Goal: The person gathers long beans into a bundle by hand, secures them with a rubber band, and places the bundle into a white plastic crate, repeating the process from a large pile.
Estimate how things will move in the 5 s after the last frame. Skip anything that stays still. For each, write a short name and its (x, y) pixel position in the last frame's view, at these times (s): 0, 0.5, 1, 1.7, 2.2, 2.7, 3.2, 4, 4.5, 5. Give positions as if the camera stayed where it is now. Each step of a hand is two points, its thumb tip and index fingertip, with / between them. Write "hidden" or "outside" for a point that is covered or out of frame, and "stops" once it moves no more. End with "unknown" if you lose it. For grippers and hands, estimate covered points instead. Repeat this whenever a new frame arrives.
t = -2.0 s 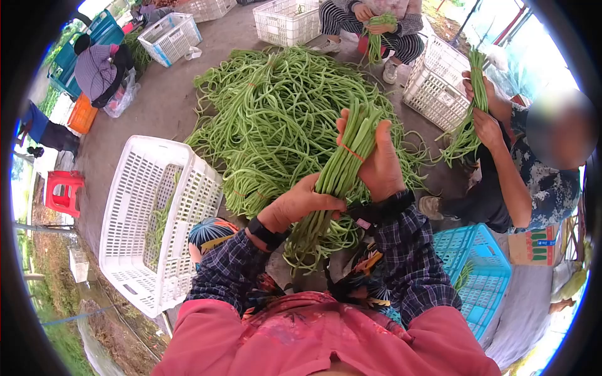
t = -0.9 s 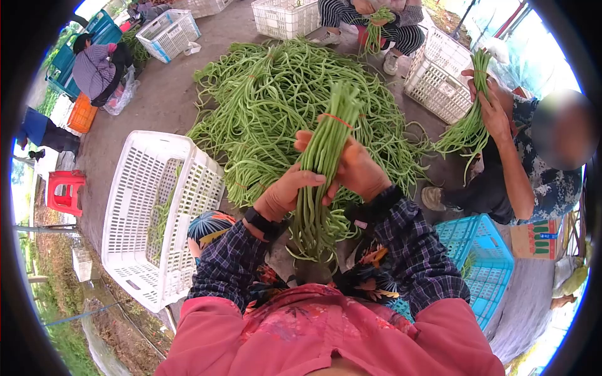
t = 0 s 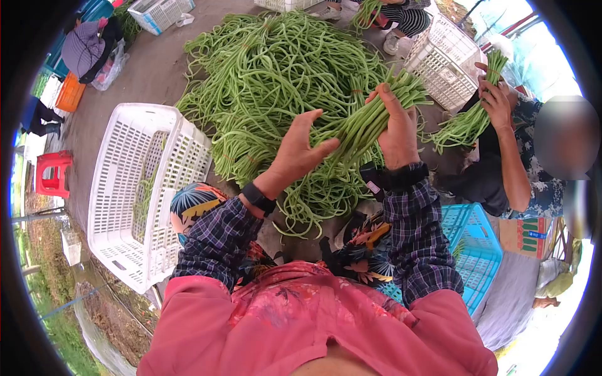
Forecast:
rubber-banded bundle of long beans: (357, 132) (330, 121) (299, 112) (278, 96) (265, 100) (286, 75) (261, 77) (222, 85) (168, 98) (29, 228)
left hand: (335, 147)/(318, 111) (341, 141)/(341, 132) (271, 90)/(309, 93) (300, 96)/(308, 97) (262, 85)/(288, 87) (344, 139)/(328, 88) (334, 132)/(330, 107) (290, 107)/(274, 74) (222, 89)/(204, 71) unknown
right hand: (382, 89)/(384, 86) (376, 91)/(363, 68) (305, 169)/(328, 114) (301, 174)/(326, 112) (303, 179)/(319, 118) (309, 154)/(333, 102) (306, 159)/(327, 105) (292, 199)/(308, 119) (312, 154)/(337, 92) (299, 138)/(301, 117)

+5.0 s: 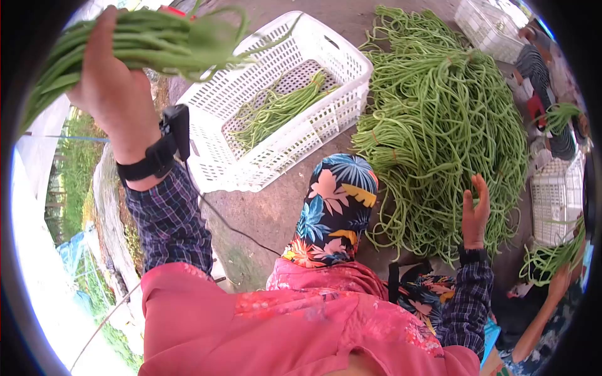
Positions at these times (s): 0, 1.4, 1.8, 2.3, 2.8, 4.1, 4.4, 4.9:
rubber-banded bundle of long beans: (132, 42) (294, 103) (291, 93) stops
left hand: (125, 20)/(110, 13) (284, 110)/(283, 107) (357, 102)/(360, 83) unknown
right hand: (469, 191)/(478, 175) (453, 196)/(457, 188) (511, 207)/(512, 201) unknown

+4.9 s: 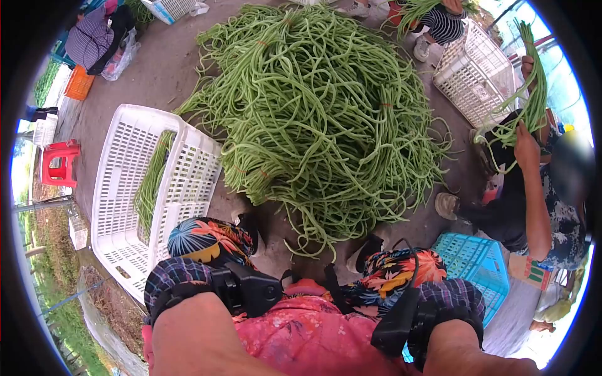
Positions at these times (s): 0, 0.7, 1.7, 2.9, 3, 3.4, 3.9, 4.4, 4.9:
rubber-banded bundle of long beans: (273, 164) (273, 164) (244, 160) (227, 167) (273, 143) (508, 262) (402, 189) (325, 152) (290, 118)

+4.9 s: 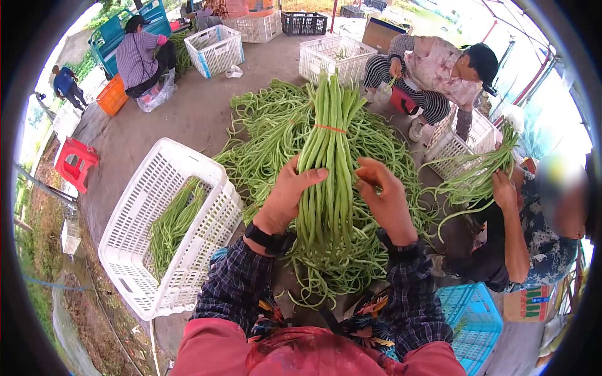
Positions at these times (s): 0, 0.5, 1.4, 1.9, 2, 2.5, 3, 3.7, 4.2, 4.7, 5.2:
rubber-banded bundle of long beans: (326, 179) (334, 170) (315, 169) (296, 161) (302, 163) (335, 171) (295, 155) (342, 177) (300, 156) (272, 171) (324, 177)
handful of loose long beans: hidden hidden hidden (411, 223) (420, 226) (363, 177) (320, 214) (387, 192) (329, 213) (414, 228) (363, 196)
left hand: (325, 172)/(328, 156) (342, 185)/(330, 153) (323, 162)/(311, 141) (285, 139)/(288, 129) (291, 142)/(296, 132) (341, 170)/(338, 152) (285, 138)/(289, 135) (347, 168)/(346, 152) (295, 138)/(293, 131) (251, 144)/(259, 134) (323, 171)/(323, 154)
right hand: (362, 182)/(362, 159) (344, 174)/(359, 159) (339, 201)/(343, 170) (431, 203)/(425, 195) (453, 192)/(445, 188) (350, 182)/(359, 165) (326, 225)/(327, 212) (367, 188)/(368, 183) (329, 223)/(333, 216) (467, 201)/(461, 196) (341, 199)/(349, 191)

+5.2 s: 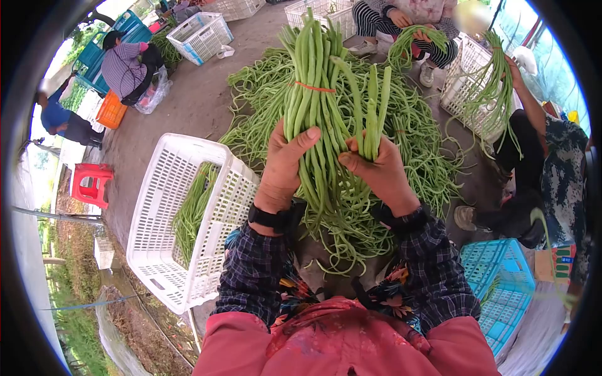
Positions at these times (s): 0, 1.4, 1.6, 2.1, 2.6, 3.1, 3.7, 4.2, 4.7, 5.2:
rubber-banded bundle of long beans: (318, 136) (220, 138) (264, 125) (356, 123) (383, 114) (341, 144) (322, 146) (311, 137) (307, 139) (266, 139)
handful of loose long beans: (369, 150) (479, 201) (439, 187) (382, 152) (438, 159) (394, 149) (424, 155) (369, 153) (352, 156) (397, 187)
left hand: (314, 130)/(313, 110) (201, 123)/(204, 119) (261, 112)/(251, 101) (361, 122)/(342, 96) (316, 137)/(309, 92) (341, 135)/(351, 118) (304, 122)/(318, 103) (332, 137)/(327, 113) (295, 107)/(313, 105) (201, 114)/(231, 102)
right hand: (344, 158)/(352, 148) (508, 182)/(505, 178) (451, 167)/(455, 154) (346, 169)/(365, 134) (398, 182)/(406, 126) (372, 161)/(371, 143) (411, 129)/(408, 129) (337, 160)/(341, 143) (333, 157)/(333, 146) (401, 166)/(397, 169)

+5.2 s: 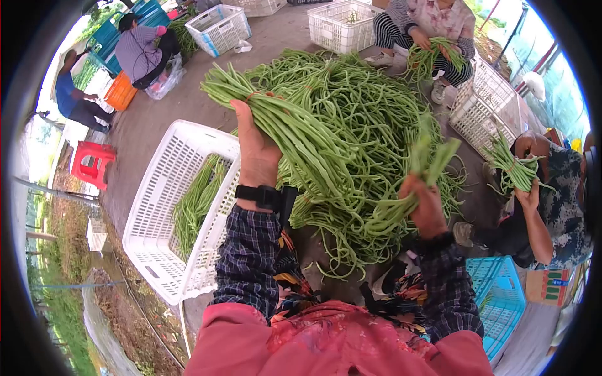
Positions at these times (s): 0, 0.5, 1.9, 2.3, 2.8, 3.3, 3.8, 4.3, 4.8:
rubber-banded bundle of long beans: (293, 136) (302, 141) (305, 137) (263, 158) (308, 145) (344, 152) (338, 159) (323, 161) (341, 162)
handful of loose long beans: (411, 196) (424, 193) (389, 190) (433, 228) (518, 233) hidden hidden (452, 356) hidden
left hand: (231, 102)/(262, 94) (258, 98)/(288, 98) (245, 102)/(283, 96) (202, 123)/(241, 112) (252, 101)/(288, 99) (295, 94)/(321, 92) (296, 94)/(324, 93) (275, 107)/(314, 110) (347, 134)/(345, 121)
right hand: (416, 177)/(412, 179) (425, 178)/(422, 174) (375, 195)/(369, 183) (466, 205)/(449, 186) unknown

